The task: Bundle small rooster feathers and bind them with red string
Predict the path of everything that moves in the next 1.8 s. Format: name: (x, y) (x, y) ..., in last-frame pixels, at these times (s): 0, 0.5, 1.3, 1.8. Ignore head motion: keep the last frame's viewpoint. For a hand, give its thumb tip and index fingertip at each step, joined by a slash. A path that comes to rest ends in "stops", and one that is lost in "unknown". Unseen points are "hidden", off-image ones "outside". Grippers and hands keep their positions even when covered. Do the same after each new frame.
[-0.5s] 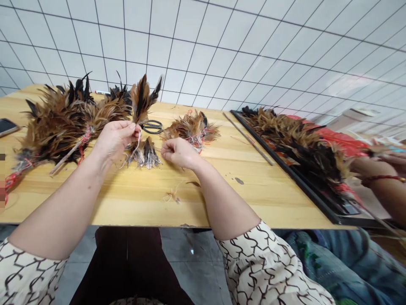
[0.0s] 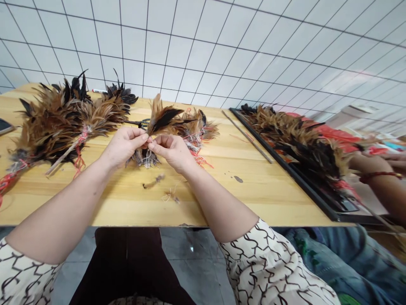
bunch of brown and black rooster feathers: (160, 118) (157, 112) (126, 92) (126, 92)
left hand: (157, 137)/(148, 142) (152, 137)/(148, 140) (131, 120)/(127, 123) (133, 119)/(129, 122)
right hand: (143, 145)/(151, 149) (153, 145)/(155, 146) (153, 146)/(158, 144) (148, 172)/(147, 173)

